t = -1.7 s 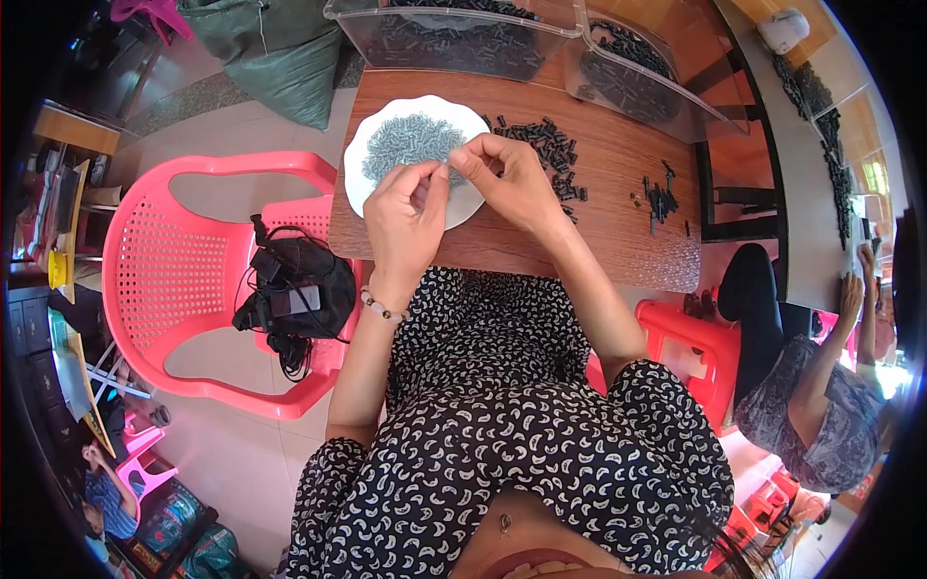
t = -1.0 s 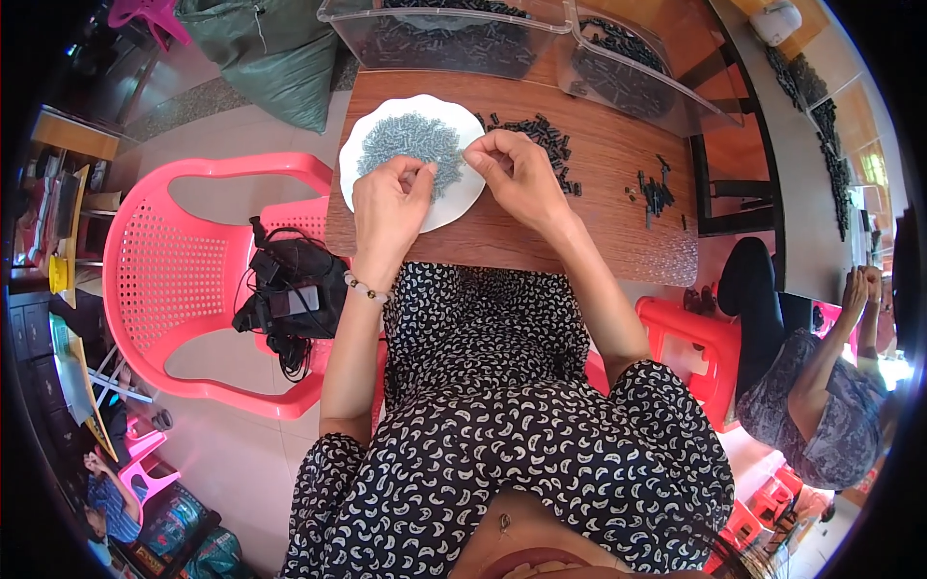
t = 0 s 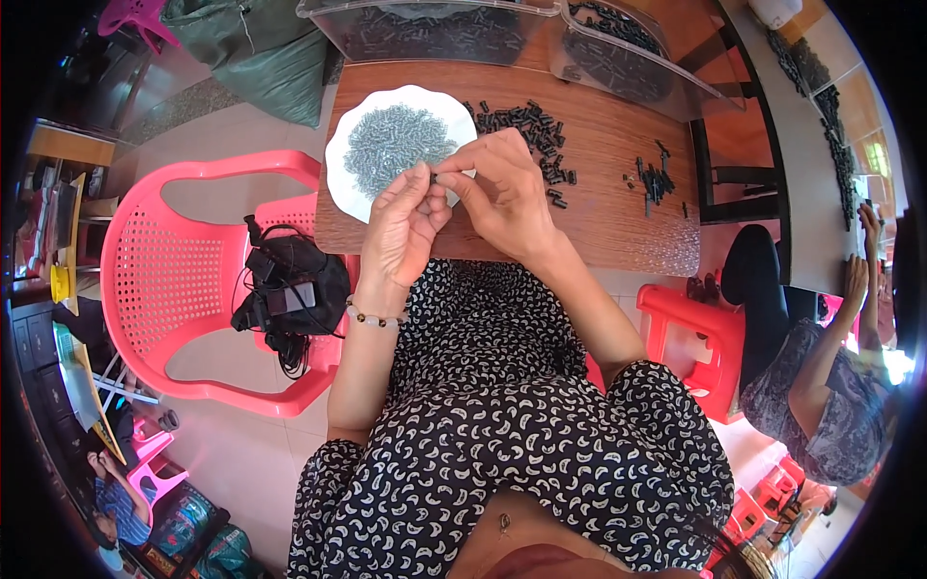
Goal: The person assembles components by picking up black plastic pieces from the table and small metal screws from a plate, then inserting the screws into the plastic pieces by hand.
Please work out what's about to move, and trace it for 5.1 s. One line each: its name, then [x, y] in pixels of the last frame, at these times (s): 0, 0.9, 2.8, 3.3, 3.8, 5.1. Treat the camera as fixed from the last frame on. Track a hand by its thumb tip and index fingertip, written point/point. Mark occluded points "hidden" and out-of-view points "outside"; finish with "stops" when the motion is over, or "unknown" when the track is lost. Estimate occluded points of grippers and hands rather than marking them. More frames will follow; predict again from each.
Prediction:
black plastic sleeve: [433, 178] [536, 238] [543, 213] [543, 213] [530, 230] hidden
left hand: [416, 165]/[429, 170] [514, 229]/[533, 245] [467, 278]/[479, 277] [507, 297]/[523, 300] [513, 254]/[526, 242] [467, 224]/[484, 216]
right hand: [454, 176]/[450, 167] [540, 252]/[550, 243] [561, 249]/[568, 244] [566, 224]/[568, 213] [546, 236]/[547, 223] [447, 151]/[445, 145]

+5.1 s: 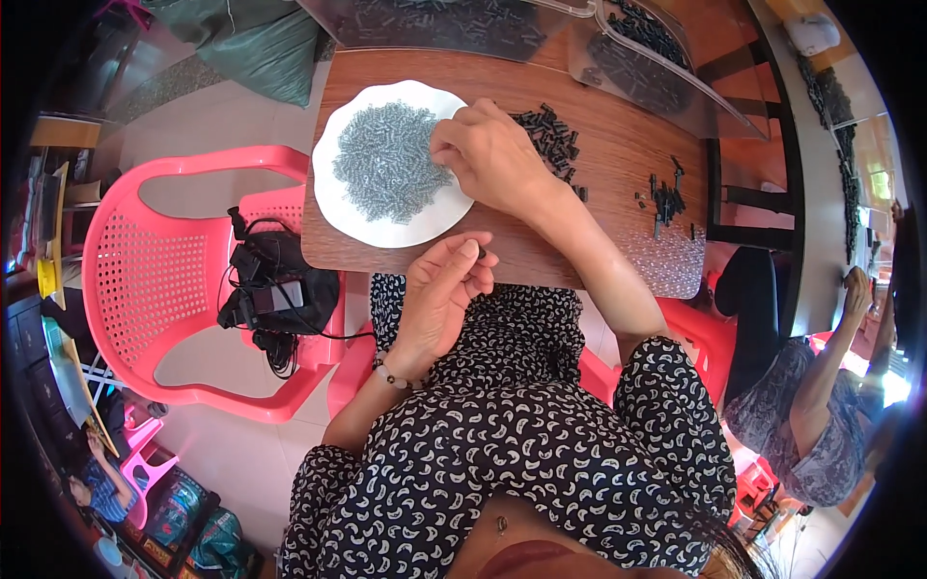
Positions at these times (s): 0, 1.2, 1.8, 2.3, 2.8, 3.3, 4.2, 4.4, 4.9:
black plastic sleeve: hidden hidden [416, 180] [481, 214] [516, 244] [519, 258] [540, 254] [545, 266] [531, 257]
small metal spring: hidden [420, 167] [420, 176] [483, 200] hidden hidden hidden hidden hidden
left hand: [469, 246]/[488, 236] [413, 179]/[414, 160] [393, 174]/[410, 170] [465, 203]/[483, 201] [520, 239]/[499, 168] [519, 242]/[512, 184] [521, 245]/[550, 231] [529, 265]/[553, 250] [514, 258]/[531, 246]
right hand: [450, 157]/[447, 150] [427, 172]/[433, 176] [434, 187]/[428, 166] [503, 205]/[505, 195] [536, 232]/[538, 228] [541, 261]/[537, 245] [554, 260]/[552, 254] [551, 278]/[554, 272] [545, 266]/[555, 255]

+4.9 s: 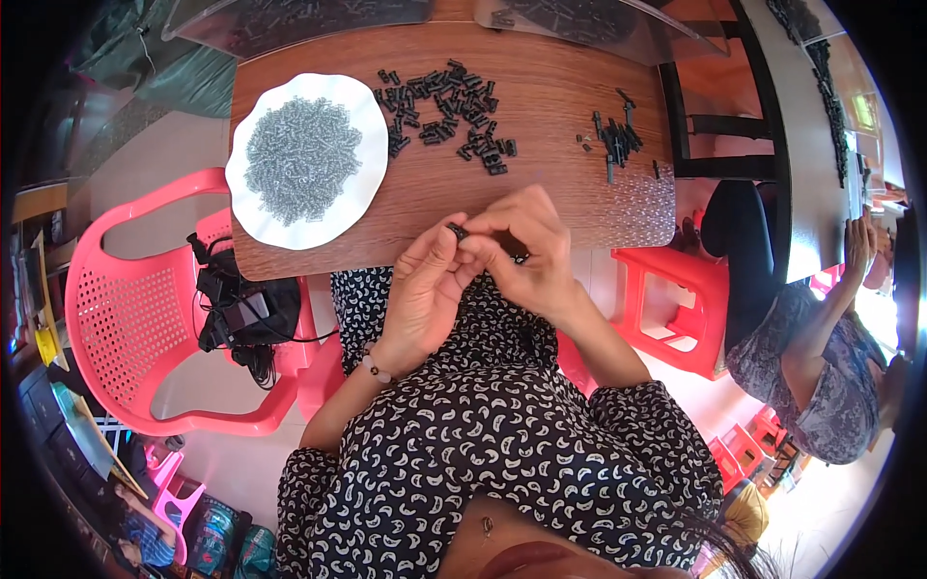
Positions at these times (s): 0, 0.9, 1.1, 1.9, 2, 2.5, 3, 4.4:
black plastic sleeve: [458, 230] [440, 225] [437, 223] [467, 242] [467, 244] [471, 258] [475, 265] [482, 285]
black plastic pin: hidden hidden hidden [484, 255] [485, 256] [484, 269] [485, 275] [491, 295]
left hand: [438, 235]/[459, 217] [423, 229]/[445, 216] [417, 226]/[440, 213] [449, 243]/[472, 233] [451, 242]/[473, 234] [456, 258]/[477, 250] [460, 267]/[481, 261] [465, 285]/[485, 281]
right hand: [473, 237]/[481, 223] [469, 164]/[467, 150] [478, 207]/[469, 188] [492, 268]/[492, 256] [493, 265]/[493, 252] [485, 281]/[490, 272] [480, 287]/[493, 274] [487, 312]/[469, 270]

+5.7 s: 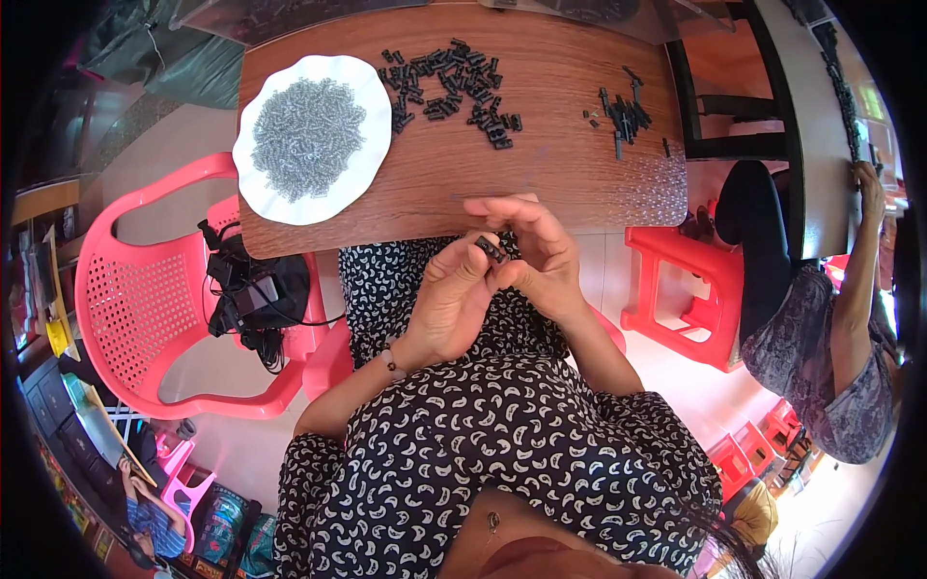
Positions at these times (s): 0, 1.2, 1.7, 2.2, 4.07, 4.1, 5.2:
black plastic sleeve: [516, 122] [516, 122] [516, 122] [483, 194] [412, 203] [409, 201] [440, 207]
small metal spring: hidden hidden hidden hidden [337, 123] [341, 125] [442, 205]
left hand: [471, 254]/[489, 247] [454, 215]/[466, 191] [460, 222]/[479, 206] [459, 207]/[487, 205] [400, 206]/[422, 196] [396, 205]/[418, 194] [422, 208]/[447, 211]
right hand: [500, 275]/[492, 203] outside [537, 125]/[529, 101] [501, 194]/[489, 171] [353, 136]/[348, 127] [356, 137]/[352, 130] [452, 212]/[450, 203]

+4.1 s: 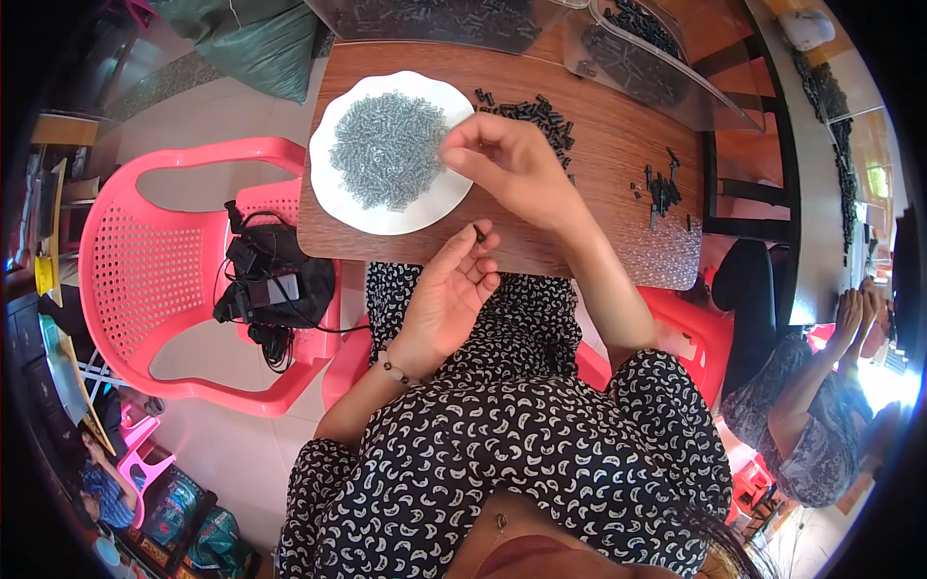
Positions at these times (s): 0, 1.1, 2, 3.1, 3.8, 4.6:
black plastic sleeve: [479, 234] [509, 246] [511, 247] [505, 250] [506, 251] [520, 253]
small metal spring: [440, 151] [516, 245] hidden hidden hidden hidden
left hand: [469, 235]/[486, 229] [494, 243]/[513, 250] [505, 245]/[521, 243] [497, 245]/[514, 247] [497, 245]/[514, 248] [511, 252]/[526, 247]
right hand: [453, 166]/[449, 158] [523, 253]/[523, 245] [575, 208]/[582, 199] [578, 164]/[574, 155] [575, 167]/[570, 154] [566, 263]/[564, 242]

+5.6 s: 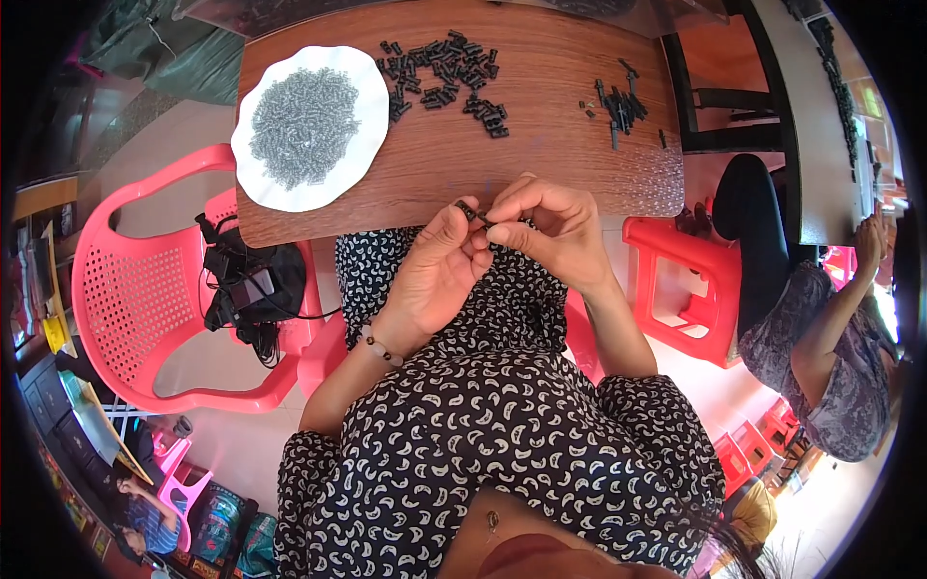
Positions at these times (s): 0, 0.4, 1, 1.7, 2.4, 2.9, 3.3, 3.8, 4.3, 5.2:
black plastic sleeve: [465, 210] [464, 214] [467, 220] [470, 228] [479, 249] [482, 262] [488, 268] [478, 238] [478, 228] [490, 206]
black plastic pin: [485, 220] [483, 227] [479, 233] [481, 241] [488, 261] [492, 273] [491, 260] [490, 246] [493, 234] [503, 210]
left hand: [449, 212]/[469, 202] [449, 217]/[467, 210] [455, 222]/[472, 211] [457, 232]/[476, 223] [467, 253]/[485, 245] [468, 265]/[484, 260] [470, 272]/[485, 266] [464, 245]/[487, 231] [463, 236]/[481, 211] [439, 211]/[479, 204]
right hand: [497, 234]/[494, 214] [491, 243]/[492, 222] [488, 247]/[492, 238] [490, 253]/[494, 245] [496, 265]/[499, 247] [491, 284]/[471, 247] [496, 277]/[476, 254] [493, 275]/[511, 227] [494, 248]/[508, 227] [507, 215]/[518, 202]

